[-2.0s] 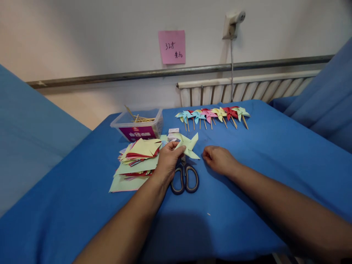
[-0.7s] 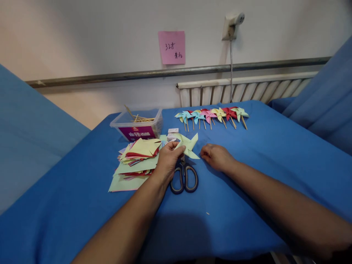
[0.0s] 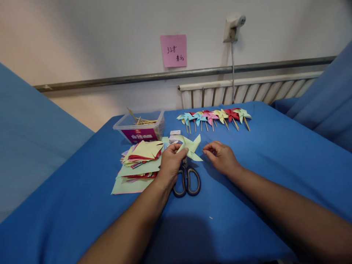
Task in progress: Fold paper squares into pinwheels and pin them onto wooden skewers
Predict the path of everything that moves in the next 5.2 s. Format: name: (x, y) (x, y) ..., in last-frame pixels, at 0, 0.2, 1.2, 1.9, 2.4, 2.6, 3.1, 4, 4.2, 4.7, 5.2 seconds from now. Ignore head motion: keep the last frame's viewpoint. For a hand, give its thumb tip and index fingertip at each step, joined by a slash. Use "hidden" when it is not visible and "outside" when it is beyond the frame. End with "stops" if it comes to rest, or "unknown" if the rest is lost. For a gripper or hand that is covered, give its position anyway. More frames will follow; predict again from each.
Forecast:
light green paper pinwheel: (191, 147) (194, 149) (197, 150) (197, 150) (198, 150) (198, 150) (198, 150) (201, 152) stops
left hand: (191, 149)/(185, 149) (194, 150)/(188, 150) (198, 153)/(193, 152) (199, 153)/(193, 153) (196, 157)/(197, 155) (195, 157)/(198, 155) (197, 156)/(196, 155) (198, 156)/(196, 156) (198, 156)/(195, 156) (199, 156)/(195, 158) (197, 159)/(197, 157)
right hand: (205, 152)/(204, 153) (204, 152)/(202, 153) (203, 155)/(201, 156) (203, 155)/(201, 156) (202, 154)/(201, 156) (200, 155)/(202, 157) (200, 154)/(201, 155) (199, 154)/(205, 138) (198, 155)/(198, 150) stops

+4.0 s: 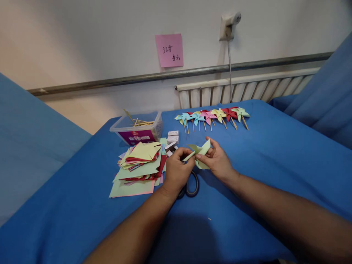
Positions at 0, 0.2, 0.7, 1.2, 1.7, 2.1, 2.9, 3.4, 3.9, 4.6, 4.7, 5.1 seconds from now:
light green paper pinwheel: (199, 153) (199, 153) (199, 153) (200, 154) (198, 153) (198, 151) (198, 151) (198, 150) (198, 145) (187, 149) (187, 150) (193, 155)
left hand: (196, 157)/(193, 157) (196, 157)/(193, 157) (197, 157)/(193, 159) (195, 160)/(194, 158) (197, 158)/(192, 160) (197, 159)/(195, 158) (199, 156)/(193, 155) (197, 155)/(191, 152) (202, 160)/(200, 149) (189, 149)/(187, 148) (189, 149)/(187, 149) (196, 155)/(192, 153)
right hand: (196, 155)/(203, 138) (195, 156)/(196, 151) (197, 156)/(196, 153) (197, 157)/(197, 153) (197, 157)/(197, 154) (197, 157)/(197, 153) (197, 155)/(197, 151) (198, 153)/(198, 150) (202, 153)/(201, 153) (195, 166)/(187, 155) (196, 164)/(190, 154) (198, 155)/(199, 154)

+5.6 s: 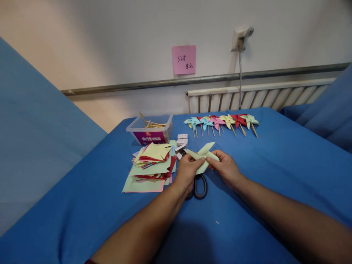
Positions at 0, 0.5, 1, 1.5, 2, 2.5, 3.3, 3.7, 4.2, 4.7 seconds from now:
light green paper pinwheel: (203, 156) (208, 159) (223, 174) (204, 158) (201, 160) (203, 161) (190, 149) (194, 150) (197, 151) (198, 152)
wooden skewer: hidden hidden hidden hidden hidden hidden (204, 152) (203, 163) (203, 170) (204, 170)
left hand: (208, 159)/(204, 155) (209, 161)/(205, 155) (217, 174)/(214, 173) (204, 160)/(200, 158) (201, 159)/(197, 158) (204, 161)/(200, 159) (195, 150)/(191, 149) (197, 151)/(193, 150) (199, 152)/(196, 151) (200, 153)/(196, 151)
right hand: (206, 158)/(208, 159) (214, 148)/(214, 152) (210, 149)/(212, 153) (215, 145)/(218, 145) (152, 127)/(149, 125) (155, 120)/(155, 121) (198, 154)/(199, 156) (199, 161)/(201, 166) (199, 161)/(201, 167) (200, 162)/(202, 169)

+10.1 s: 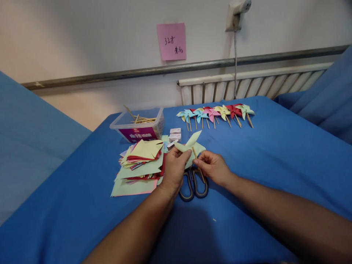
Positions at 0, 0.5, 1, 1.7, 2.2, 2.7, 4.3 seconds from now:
light green paper pinwheel: (190, 149) (188, 150) (188, 150) (193, 144) (195, 143) (198, 142) (200, 144)
left hand: (193, 151)/(189, 149) (193, 149)/(187, 147) (193, 149)/(187, 147) (186, 145)/(189, 145) (176, 143)/(190, 143) (197, 151)/(191, 148) (193, 151)/(187, 141)
right hand: (193, 161)/(199, 165) (192, 163)/(199, 166) (192, 162)/(199, 166) (195, 157)/(200, 163) (196, 154)/(201, 161) (196, 155)/(202, 161) (196, 155)/(196, 158)

